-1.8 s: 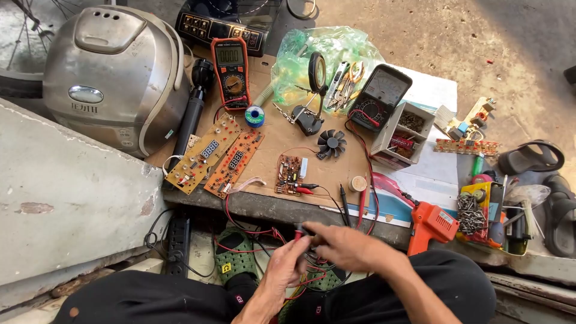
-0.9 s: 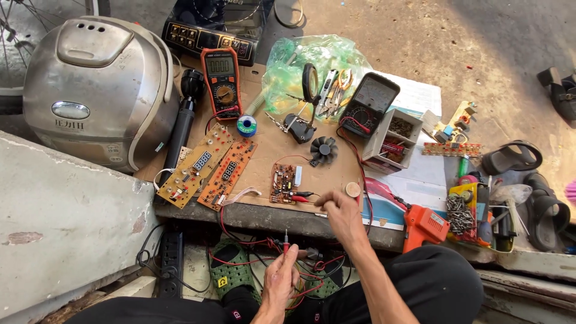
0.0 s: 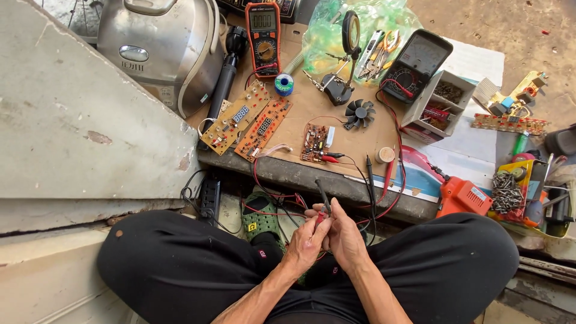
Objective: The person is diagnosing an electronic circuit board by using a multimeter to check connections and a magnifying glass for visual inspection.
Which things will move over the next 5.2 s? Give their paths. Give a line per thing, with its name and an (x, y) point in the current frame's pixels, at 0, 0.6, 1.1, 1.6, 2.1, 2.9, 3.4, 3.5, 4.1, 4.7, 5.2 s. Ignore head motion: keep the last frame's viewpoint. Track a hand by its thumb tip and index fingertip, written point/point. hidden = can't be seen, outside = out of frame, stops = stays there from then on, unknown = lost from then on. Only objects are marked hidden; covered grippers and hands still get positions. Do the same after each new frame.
red multimeter probe: (321, 217) (306, 216) (295, 208) (298, 205) (300, 204) (300, 203) (301, 203) (302, 203) (299, 202) (301, 201) (323, 190)
black multimeter probe: (324, 198) (333, 196) (317, 199) (317, 200) (317, 199) (315, 199) (315, 199) (316, 199) (305, 208) (311, 217) (331, 195)
left hand: (328, 222)/(334, 226) (313, 220)/(322, 233) (301, 209)/(309, 223) (296, 208)/(310, 218) (297, 208)/(311, 217) (298, 207)/(312, 221) (298, 207)/(313, 222) (299, 207)/(312, 222) (298, 206)/(311, 211) (304, 207)/(314, 201) (307, 191)/(316, 197)
right hand: (338, 201)/(315, 207) (339, 206)/(330, 203) (325, 209)/(318, 206) (325, 209)/(318, 206) (327, 210)/(319, 207) (325, 210)/(318, 207) (325, 210)/(318, 207) (325, 210)/(318, 207) (308, 216)/(302, 218) (303, 219)/(299, 224) (318, 193)/(313, 202)

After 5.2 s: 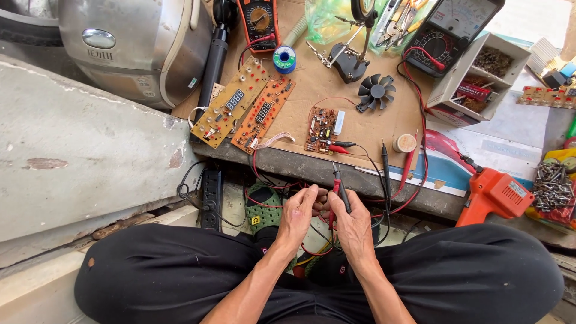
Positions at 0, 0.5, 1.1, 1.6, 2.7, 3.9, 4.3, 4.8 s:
red multimeter probe: (336, 189) (339, 186) (343, 141) (333, 150) (320, 161) (319, 161) (319, 161) (393, 167)
black multimeter probe: (344, 195) (346, 190) (351, 143) (342, 149) (329, 151) (326, 150) (327, 150) (391, 153)
left hand: (318, 186)/(328, 192) (305, 138)/(306, 132) (313, 129)/(312, 126) (305, 131)/(307, 131) (308, 132)/(312, 131) (310, 126)/(317, 129) (359, 93)/(361, 90) (277, 97)/(276, 99)
right hand: (330, 193)/(323, 201) (337, 191)/(330, 199) (350, 143)/(350, 137) (340, 153)/(338, 147) (329, 157)/(329, 155) (330, 158)/(328, 156) (329, 158)/(327, 156) (403, 161)/(400, 149)

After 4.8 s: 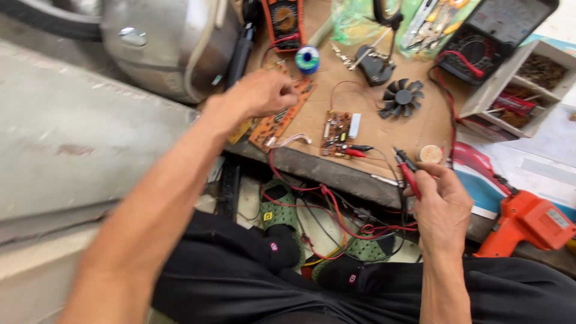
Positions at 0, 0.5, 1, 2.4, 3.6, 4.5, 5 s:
red multimeter probe: (409, 179) (345, 199) (355, 201) (369, 207) (403, 154) (405, 198) (397, 197)
black multimeter probe: (409, 165) (342, 185) (356, 189) (373, 199) (388, 143) (374, 186) hidden
black power plug with cord: hidden (199, 205) (223, 202) (227, 194) hidden hidden (226, 202)
left hand: (294, 99)/(293, 102) (197, 208)/(203, 207) (230, 211)/(225, 197) (234, 207)/(232, 199) (309, 164)/(310, 159) (141, 223)/(170, 221) (229, 210)/(217, 196)
right hand: (421, 174)/(418, 161) (352, 194)/(348, 187) (363, 199)/(361, 189) (378, 205)/(375, 196) (393, 153)/(399, 150) (395, 199)/(393, 196) (385, 206)/(387, 201)

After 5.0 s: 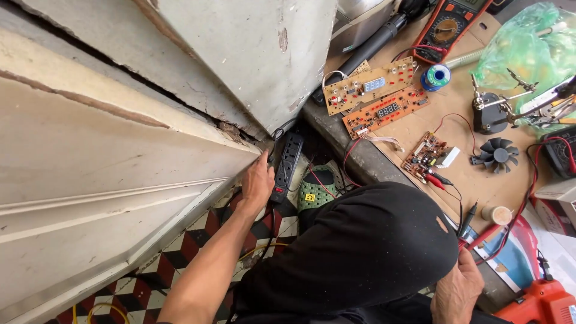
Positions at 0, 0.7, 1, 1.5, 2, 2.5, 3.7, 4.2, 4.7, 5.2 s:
red multimeter probe: (462, 244) (458, 250) (456, 253) (452, 258) (454, 262) (414, 212) (445, 193) (439, 202) (432, 187) (418, 184)
black multimeter probe: hidden hidden hidden (432, 247) (444, 254) (410, 191) (389, 151) (384, 156) (377, 152) (374, 155)
black power plug with cord: (271, 159) (279, 168) (282, 160) (285, 166) hidden hidden hidden hidden hidden hidden
left hand: (270, 169)/(265, 149) (281, 171)/(281, 166) (284, 165)/(283, 162) (286, 172)/(284, 165) (270, 167)/(270, 161) (383, 188)/(387, 170) (394, 160)/(400, 153) (385, 155)/(386, 155) (381, 156)/(380, 150) (380, 158)/(376, 155)
right hand: (447, 246)/(445, 242) (439, 257)/(445, 245) (442, 257)/(444, 249) (442, 257)/(437, 250) (446, 260)/(440, 249) (404, 211)/(404, 197) (450, 203)/(439, 182) (446, 209)/(456, 213) (447, 200)/(448, 199) (429, 195)/(429, 192)

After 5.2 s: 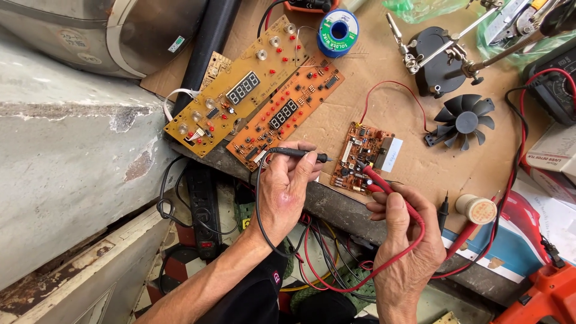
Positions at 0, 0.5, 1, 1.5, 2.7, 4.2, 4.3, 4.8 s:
red multimeter probe: (378, 180) (373, 180) (370, 179) (372, 179) (367, 179) (366, 182) (369, 183) (382, 182)
black multimeter probe: (305, 155) (312, 154) (313, 154) (316, 155) (316, 157) (318, 161) (322, 162) (332, 163)
left hand: (313, 160)/(311, 149) (320, 161)/(319, 150) (320, 162)/(321, 152) (321, 163)/(323, 153) (323, 164)/(324, 153) (326, 168)/(327, 158) (327, 170)/(330, 160) (336, 169)/(337, 162)
right hand: (394, 198)/(396, 186) (387, 198)/(389, 185) (385, 197)/(386, 184) (386, 198)/(388, 184) (380, 197)/(382, 183) (380, 201)/(380, 186) (383, 203)/(382, 190) (397, 198)/(395, 190)

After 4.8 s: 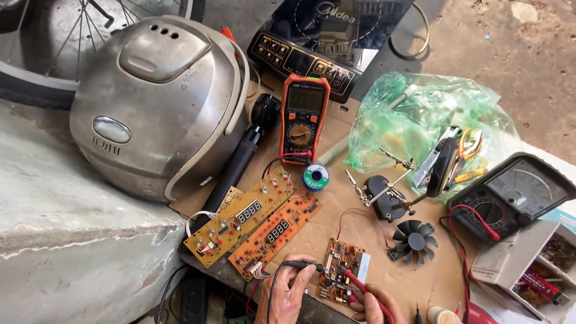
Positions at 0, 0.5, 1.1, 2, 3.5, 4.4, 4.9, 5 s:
red multimeter probe: (356, 283) (353, 283) (337, 273) (336, 273) (336, 273) (399, 319) outside outside
black multimeter probe: (307, 265) (307, 265) (296, 259) (294, 258) (296, 259) (249, 299) outside outside
left hand: (311, 271)/(312, 265) (309, 271)/(311, 265) (302, 265)/(302, 256) (301, 264)/(301, 255) (302, 265)/(303, 257) (264, 309)/(270, 286) outside outside
right hand: (372, 298)/(369, 290) (365, 300)/(366, 290) (351, 290)/(349, 276) (349, 287)/(348, 275) (350, 288)/(347, 275) outside outside outside

